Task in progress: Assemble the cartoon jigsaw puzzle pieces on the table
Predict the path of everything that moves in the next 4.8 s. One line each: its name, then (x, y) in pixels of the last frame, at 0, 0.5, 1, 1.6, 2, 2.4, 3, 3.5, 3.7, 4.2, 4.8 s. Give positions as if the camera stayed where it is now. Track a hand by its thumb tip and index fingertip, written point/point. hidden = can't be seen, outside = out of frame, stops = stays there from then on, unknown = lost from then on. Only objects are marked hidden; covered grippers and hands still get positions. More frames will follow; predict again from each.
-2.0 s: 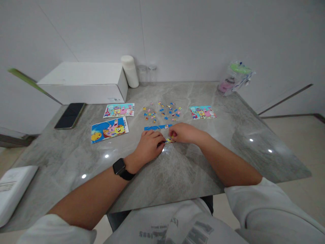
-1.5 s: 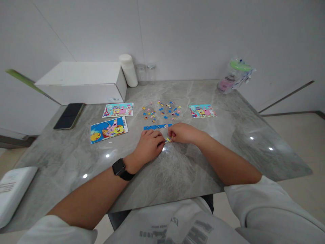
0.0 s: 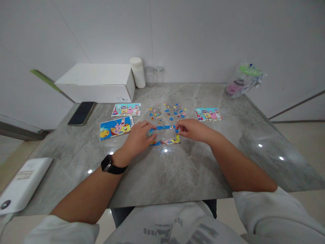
left hand: (156, 135)/(157, 131) (151, 142)/(153, 130) (153, 143)/(154, 130) (153, 143)/(154, 132) (153, 143)/(154, 131) (153, 143)/(154, 131) (152, 140)/(154, 130) (149, 139)/(152, 131) (149, 139)/(153, 131) (152, 142)/(155, 132) (152, 135)/(154, 129)
right hand: (179, 134)/(176, 131) (179, 143)/(176, 132) (179, 143)/(174, 132) (180, 145)/(174, 134) (180, 144)/(174, 132) (180, 144)/(174, 132) (180, 143)/(174, 132) (181, 139)/(177, 132) (181, 139)/(177, 132) (179, 142)/(175, 133) (179, 136)/(175, 130)

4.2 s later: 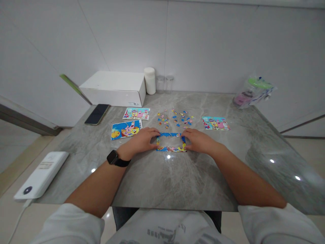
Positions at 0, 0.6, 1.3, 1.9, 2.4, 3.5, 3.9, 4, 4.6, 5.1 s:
small pink and blue jigsaw piece: hidden hidden hidden hidden hidden (180, 118) (168, 127) (167, 128) (165, 133) (166, 129)
left hand: (158, 146)/(162, 137) (159, 139)/(161, 134) (154, 125)/(152, 134) (153, 126)/(154, 129) (155, 127)/(156, 128) (160, 132)/(160, 130) (164, 137)/(164, 128) (164, 137)/(165, 130) (164, 136)/(164, 133) (166, 132)/(166, 129)
right hand: (185, 148)/(181, 139) (185, 142)/(182, 136) (186, 127)/(183, 126) (191, 122)/(189, 119) (194, 110)/(193, 110) (181, 120)/(180, 118) (169, 130)/(170, 126) (168, 131)/(168, 127) (166, 133)/(166, 130) (175, 126)/(173, 125)

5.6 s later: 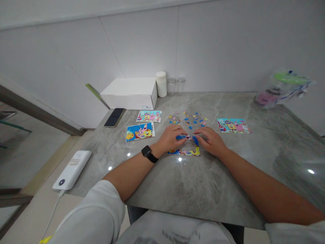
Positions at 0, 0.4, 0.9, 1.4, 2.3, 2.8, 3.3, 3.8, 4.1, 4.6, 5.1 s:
left hand: (188, 139)/(187, 136) (189, 141)/(189, 138) (190, 143)/(190, 140) (189, 145)/(190, 141) (189, 146)/(191, 143) (188, 146)/(191, 143) (188, 146)/(190, 143) (188, 146)/(191, 142) (189, 140)/(187, 143) (178, 128)/(179, 140) (176, 126)/(176, 140)
right hand: (196, 137)/(193, 136) (192, 142)/(191, 138) (191, 143)/(190, 140) (193, 142)/(192, 139) (193, 143)/(192, 141) (193, 143)/(191, 141) (193, 142)/(191, 142) (193, 141)/(190, 142) (197, 136)/(194, 140) (224, 118)/(215, 132) (210, 112)/(211, 111)

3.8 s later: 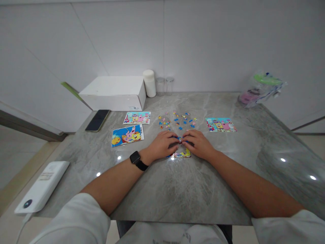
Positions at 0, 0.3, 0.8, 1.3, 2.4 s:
left hand: (179, 147)/(181, 143) (179, 142)/(177, 145) (167, 129)/(169, 142) (165, 127)/(165, 142) (169, 129)/(170, 137)
right hand: (183, 142)/(181, 143) (187, 138)/(184, 141) (212, 118)/(205, 132) (199, 111)/(200, 110) (195, 120)/(193, 118)

